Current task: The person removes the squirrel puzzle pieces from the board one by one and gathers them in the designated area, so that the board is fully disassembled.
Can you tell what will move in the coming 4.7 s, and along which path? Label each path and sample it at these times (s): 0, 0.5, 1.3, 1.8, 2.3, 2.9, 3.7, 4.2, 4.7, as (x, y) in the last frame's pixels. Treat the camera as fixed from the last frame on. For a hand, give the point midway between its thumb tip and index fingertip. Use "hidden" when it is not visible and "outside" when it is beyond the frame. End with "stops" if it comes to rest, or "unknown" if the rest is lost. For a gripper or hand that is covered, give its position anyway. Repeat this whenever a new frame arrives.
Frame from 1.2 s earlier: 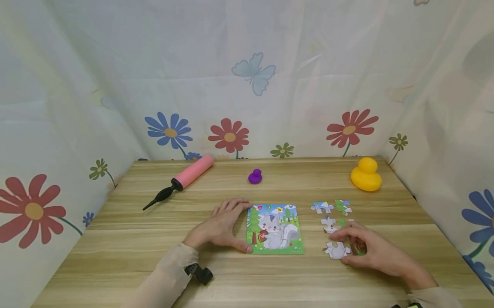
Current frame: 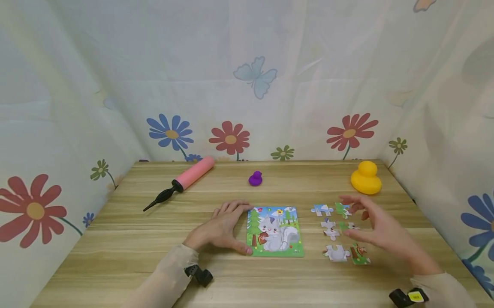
right hand: (333, 212) (329, 183) (303, 169) (292, 177) (281, 190) (276, 207) (276, 220) stops

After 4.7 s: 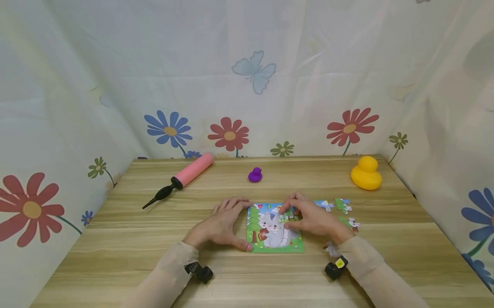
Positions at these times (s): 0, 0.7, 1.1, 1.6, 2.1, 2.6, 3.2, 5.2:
sky and trees corner puzzle piece: (289, 212) (287, 211) (287, 210) (300, 194) (308, 193) (305, 201) (304, 205) (304, 207)
right hand: (276, 217) (278, 209) (280, 208) (292, 193) (300, 193) (298, 200) (297, 203) (302, 185)

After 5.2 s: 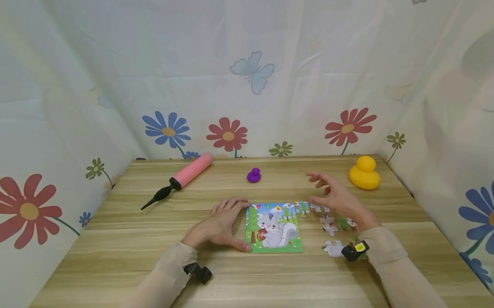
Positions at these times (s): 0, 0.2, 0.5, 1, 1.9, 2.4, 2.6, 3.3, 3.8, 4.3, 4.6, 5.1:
squirrel tail edge puzzle piece: (289, 227) (289, 227) (289, 227) (289, 227) (289, 227) (289, 227) (289, 227) (290, 226) (288, 225) (288, 224) (291, 218) (304, 205)
right hand: (301, 185) (301, 180) (300, 174) (288, 186) (280, 220) (279, 225) (278, 226) (278, 225) (279, 224) (279, 222) (282, 216) (294, 204)

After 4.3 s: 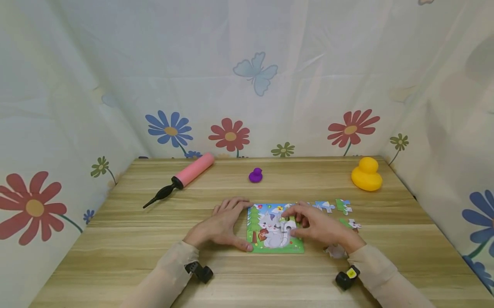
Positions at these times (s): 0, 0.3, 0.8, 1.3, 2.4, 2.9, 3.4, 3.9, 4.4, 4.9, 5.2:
squirrel tail edge puzzle piece: (289, 224) (292, 218) (305, 205) (315, 210) (312, 226) stops
right hand: (280, 223) (283, 216) (295, 204) (306, 209) (303, 223) (302, 224) (304, 224) (305, 224) (305, 223) (309, 205) (307, 199)

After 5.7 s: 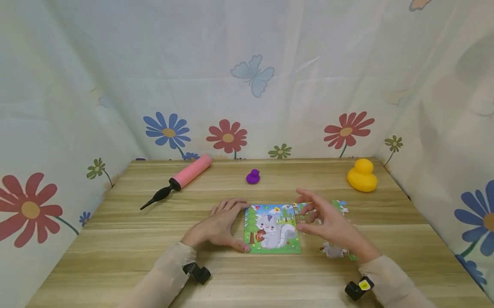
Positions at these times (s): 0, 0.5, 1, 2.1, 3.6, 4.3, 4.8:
grass and tail corner puzzle piece: (290, 244) (290, 244) (290, 244) (290, 239) (310, 210) (319, 209) (322, 222)
right hand: (290, 206) (282, 223) (280, 231) (280, 236) (301, 208) (311, 206) (312, 222)

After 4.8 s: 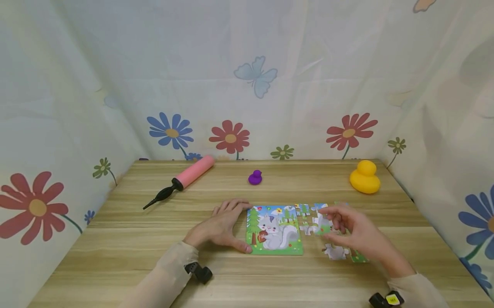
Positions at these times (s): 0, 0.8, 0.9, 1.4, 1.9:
grass and tail corner puzzle piece: (324, 223) (314, 248) stops
right hand: (314, 223) (307, 244) stops

